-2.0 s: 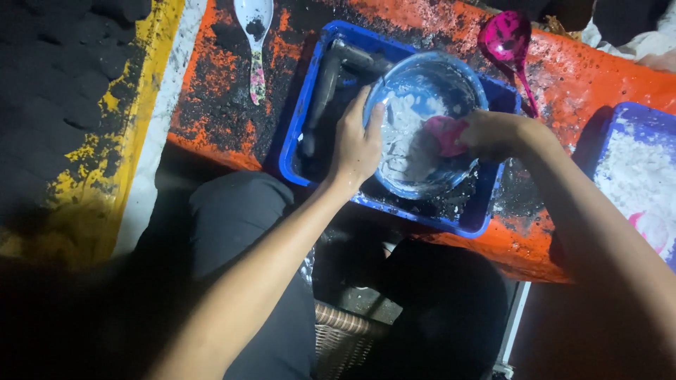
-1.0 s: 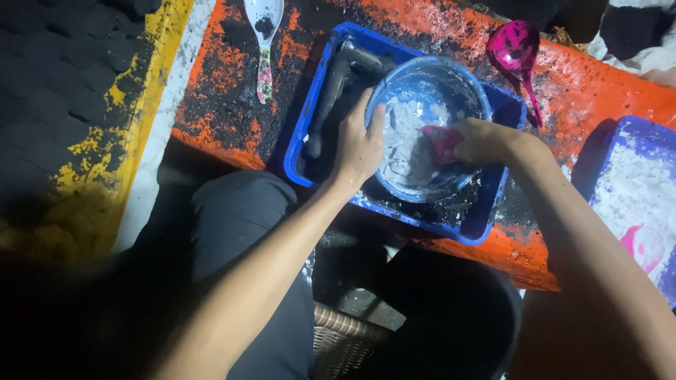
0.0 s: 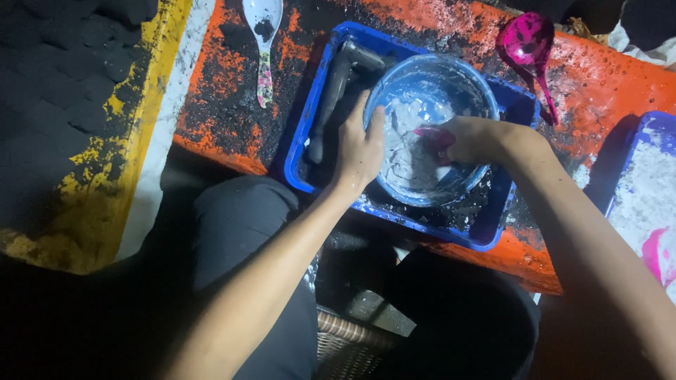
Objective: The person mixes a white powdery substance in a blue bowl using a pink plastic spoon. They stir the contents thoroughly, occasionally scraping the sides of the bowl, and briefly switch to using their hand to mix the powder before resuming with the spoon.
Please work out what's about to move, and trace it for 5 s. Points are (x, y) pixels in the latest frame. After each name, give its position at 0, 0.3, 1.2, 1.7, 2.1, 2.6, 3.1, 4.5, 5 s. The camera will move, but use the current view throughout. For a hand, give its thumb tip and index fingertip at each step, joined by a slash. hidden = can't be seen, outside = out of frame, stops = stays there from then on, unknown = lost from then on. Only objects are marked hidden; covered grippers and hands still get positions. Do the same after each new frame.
pink plastic spoon: (439, 142) (438, 150) (411, 186) (445, 174) (454, 119) (447, 122) (431, 128) (426, 145) (397, 175)
right hand: (445, 161)/(429, 151) (442, 166)/(433, 156) (429, 201)/(428, 185) (456, 202)/(458, 167) (476, 129)/(478, 113) (454, 132)/(452, 124) (434, 145)/(426, 137) (417, 165)/(410, 164) (417, 188)/(416, 172)

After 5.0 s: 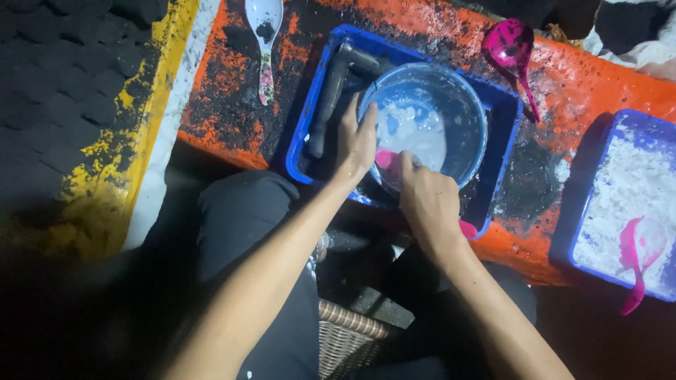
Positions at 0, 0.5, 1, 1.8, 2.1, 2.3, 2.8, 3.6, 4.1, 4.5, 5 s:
round blue plastic bowl: (423, 130) (430, 124) (430, 125) (431, 125) (430, 125) (430, 126) (421, 148) (435, 130) (436, 130) (434, 132) (441, 136)
pink plastic spoon: (394, 169) (422, 154) (439, 145) (418, 136) (428, 136) (428, 136) (422, 150) (437, 134) (430, 134) (450, 136) (482, 123)
left hand: (378, 102)/(371, 90) (385, 98)/(376, 88) (390, 97)/(376, 87) (390, 98)/(373, 88) (388, 100)/(373, 91) (389, 103)/(373, 92) (382, 125)/(363, 110) (403, 94)/(389, 82) (407, 96)/(395, 83) (406, 99)/(392, 84) (406, 100)/(413, 90)
right hand: (413, 180)/(411, 166) (433, 170)/(433, 154) (440, 153)/(443, 156) (425, 142)/(429, 136) (428, 141)/(432, 139) (425, 145)/(434, 142) (421, 151)/(428, 143) (431, 140)/(443, 138) (436, 148)/(431, 130) (440, 147)/(455, 134) (483, 134)/(493, 116)

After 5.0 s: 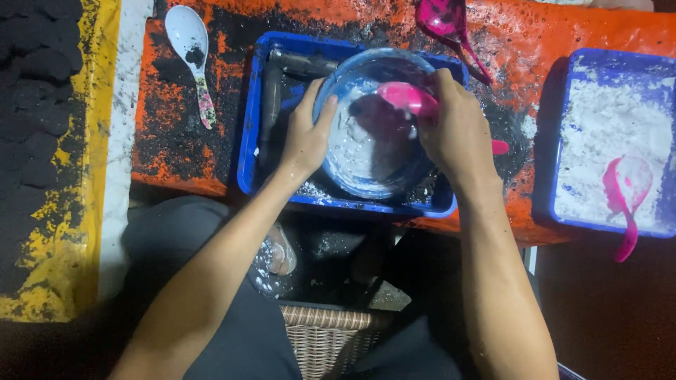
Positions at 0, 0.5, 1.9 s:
round blue plastic bowl: (379, 123) (365, 103) (360, 90)
pink plastic spoon: (416, 101) (381, 140) (478, 73)
left hand: (333, 96)/(342, 83) (314, 89)/(302, 75) (294, 91)/(283, 82)
right hand: (421, 112)/(425, 93) (385, 152)/(386, 113) (476, 85)/(477, 60)

